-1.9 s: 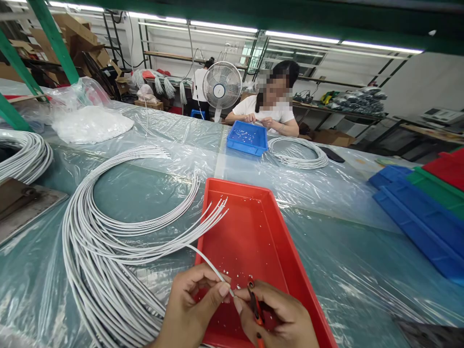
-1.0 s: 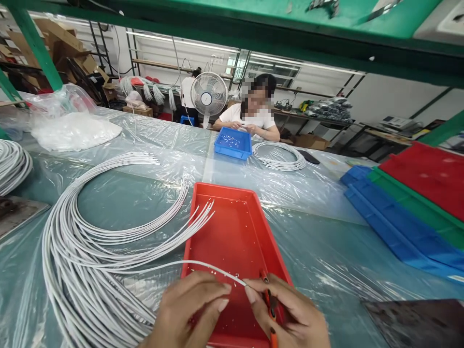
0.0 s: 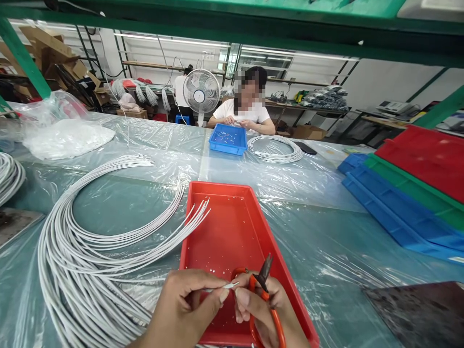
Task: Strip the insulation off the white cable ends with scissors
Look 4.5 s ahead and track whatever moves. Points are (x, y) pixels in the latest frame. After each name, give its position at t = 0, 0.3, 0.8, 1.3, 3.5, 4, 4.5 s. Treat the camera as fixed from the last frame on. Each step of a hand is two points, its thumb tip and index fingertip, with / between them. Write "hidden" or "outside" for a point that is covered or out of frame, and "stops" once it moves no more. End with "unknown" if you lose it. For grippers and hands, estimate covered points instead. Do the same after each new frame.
orange-handled scissors: (262, 292) (259, 286) (269, 303) (266, 307) hidden hidden (237, 307)
single white cable: (196, 290) (195, 287) (196, 283) (201, 265) (194, 252) (194, 252) (189, 256)
left hand: (229, 290)/(242, 300) (227, 285)/(239, 295) (223, 291)/(236, 282) (232, 275)/(237, 295) (207, 270)/(221, 279) (205, 271)/(222, 282) (208, 280)/(223, 279)
right hand: (237, 292)/(234, 288) (236, 280)/(234, 292) (239, 287)/(246, 300) (246, 293)/(246, 304) unknown

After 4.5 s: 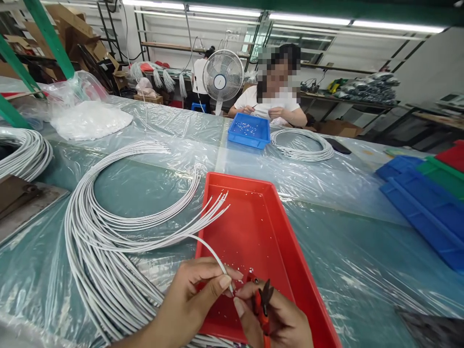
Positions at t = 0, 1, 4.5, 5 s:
single white cable: (209, 248) (197, 265) (211, 246) (212, 247)
left hand: (232, 276)/(248, 278) (229, 287)/(249, 285) (226, 265)/(238, 268) (224, 263)/(238, 266)

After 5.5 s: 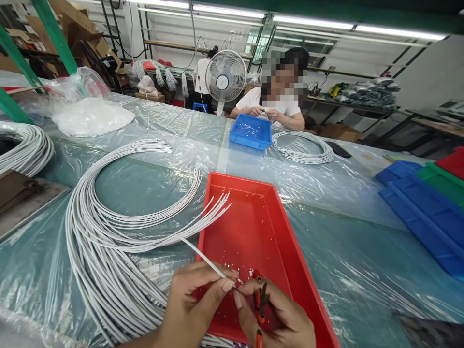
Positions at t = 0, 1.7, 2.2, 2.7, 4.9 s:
single white cable: (204, 258) (204, 258) (201, 264) (215, 250) (211, 249)
left hand: (231, 280)/(243, 277) (235, 283)/(242, 291) (234, 288)/(244, 289) (232, 268)/(244, 272) (230, 268)/(238, 277)

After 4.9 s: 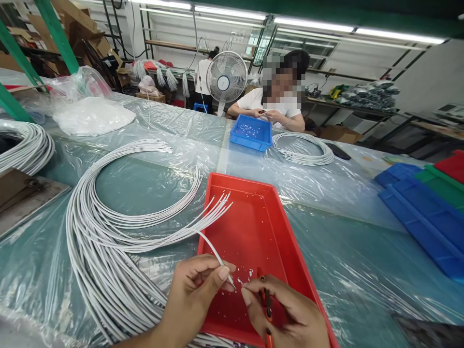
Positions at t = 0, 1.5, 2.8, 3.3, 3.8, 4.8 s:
orange-handled scissors: (266, 304) (307, 293) (282, 291) (305, 285) (290, 288) (291, 296)
single white cable: (212, 248) (219, 253) (187, 290) (187, 295) (187, 296) (190, 301)
left hand: (231, 268)/(239, 277) (245, 281)/(260, 272) (261, 277)/(258, 295) (263, 273)/(261, 295) (265, 285)/(273, 299) (268, 290)/(287, 305)
right hand: (245, 293)/(243, 298) (272, 278)/(272, 282) (263, 272)/(267, 284) (277, 271)/(271, 268) (272, 269)/(277, 292) (267, 285)/(263, 281)

